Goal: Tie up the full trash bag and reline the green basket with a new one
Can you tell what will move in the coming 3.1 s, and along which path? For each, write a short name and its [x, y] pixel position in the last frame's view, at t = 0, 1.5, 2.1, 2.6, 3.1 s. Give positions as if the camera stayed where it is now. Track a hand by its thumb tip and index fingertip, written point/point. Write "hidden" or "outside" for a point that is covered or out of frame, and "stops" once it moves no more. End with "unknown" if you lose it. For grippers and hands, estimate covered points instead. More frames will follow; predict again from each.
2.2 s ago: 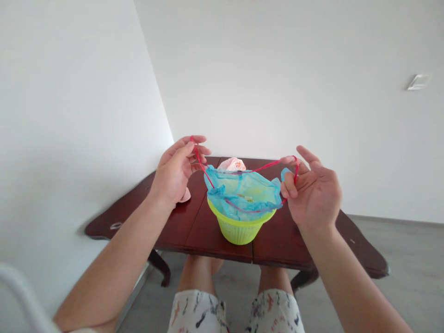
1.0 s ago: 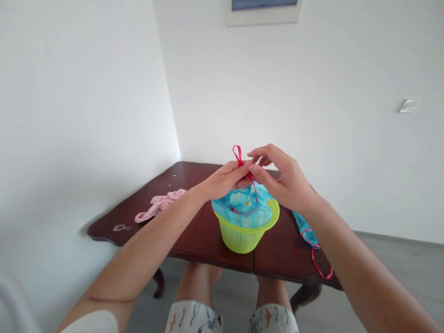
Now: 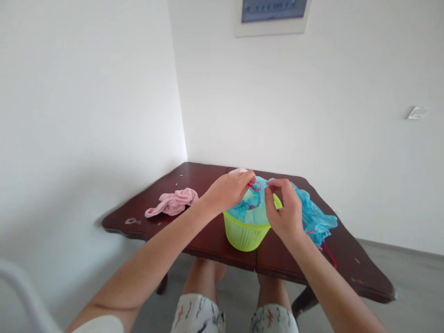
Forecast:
left hand: [254, 183]/[255, 185] [234, 164]/[247, 164] [251, 194]/[247, 197] [254, 195]/[255, 186] [248, 202]/[254, 189]
right hand: [264, 189]/[262, 184] [282, 168]/[286, 177] [272, 186]/[271, 186] [254, 198]/[250, 191] unknown

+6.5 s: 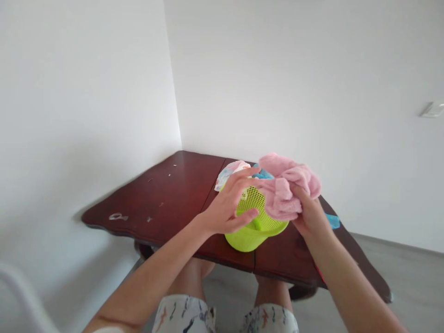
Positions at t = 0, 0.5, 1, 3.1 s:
pink cloth: [288, 185] [241, 205] [254, 201] [255, 211]
left hand: [259, 218]/[265, 189] [245, 236]/[233, 224] [242, 243]/[229, 229] [257, 235]/[240, 226]
right hand: [287, 182]/[286, 178] [240, 228]/[240, 224] [251, 214]/[248, 216] [256, 210]/[250, 205]

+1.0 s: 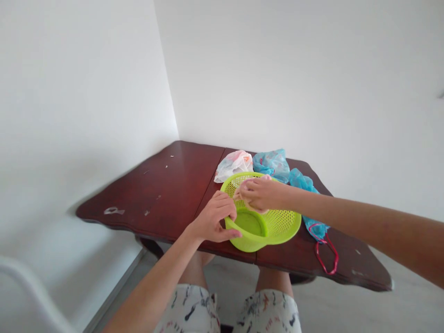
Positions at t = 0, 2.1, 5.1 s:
green plastic basket: [259, 216] [262, 211] [261, 196]
pink cloth: [255, 192] [258, 204] [174, 178]
left hand: [243, 240]/[229, 225] [260, 231]/[241, 220] [177, 189]/[172, 175]
right hand: [253, 206]/[249, 209] [257, 203]/[251, 198] [304, 253]/[301, 253]

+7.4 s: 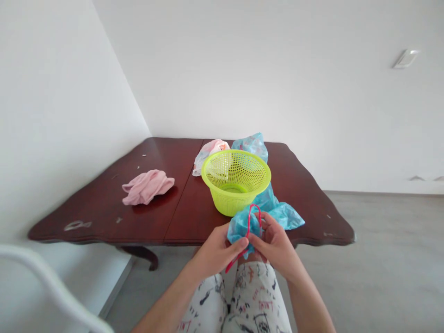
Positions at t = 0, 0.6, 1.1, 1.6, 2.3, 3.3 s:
blue drawstring trash bag (empty): [264, 216] [253, 228] [266, 216] [232, 126] [250, 125] [223, 159]
left hand: [250, 240]/[252, 240] [222, 230]/[222, 223] [191, 177]/[186, 200] outside [215, 42]/[194, 25] [211, 111]/[214, 95]
right hand: [245, 232]/[249, 219] [278, 215]/[278, 219] [299, 198]/[301, 196] unknown

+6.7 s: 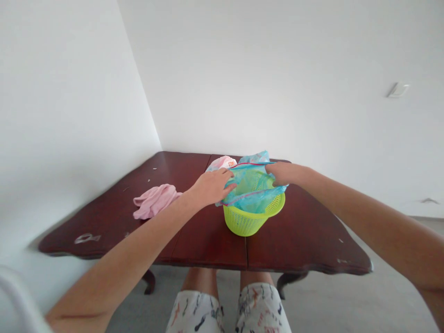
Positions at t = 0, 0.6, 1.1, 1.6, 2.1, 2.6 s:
blue drawstring trash bag (empty): [253, 187] [254, 189] [254, 191] [257, 193] [255, 191] [255, 197]
right hand: [276, 187]/[267, 178] [272, 187]/[271, 181] [266, 176]/[263, 183] [292, 206]/[287, 198] [288, 216]/[287, 219] [285, 223]/[283, 228]

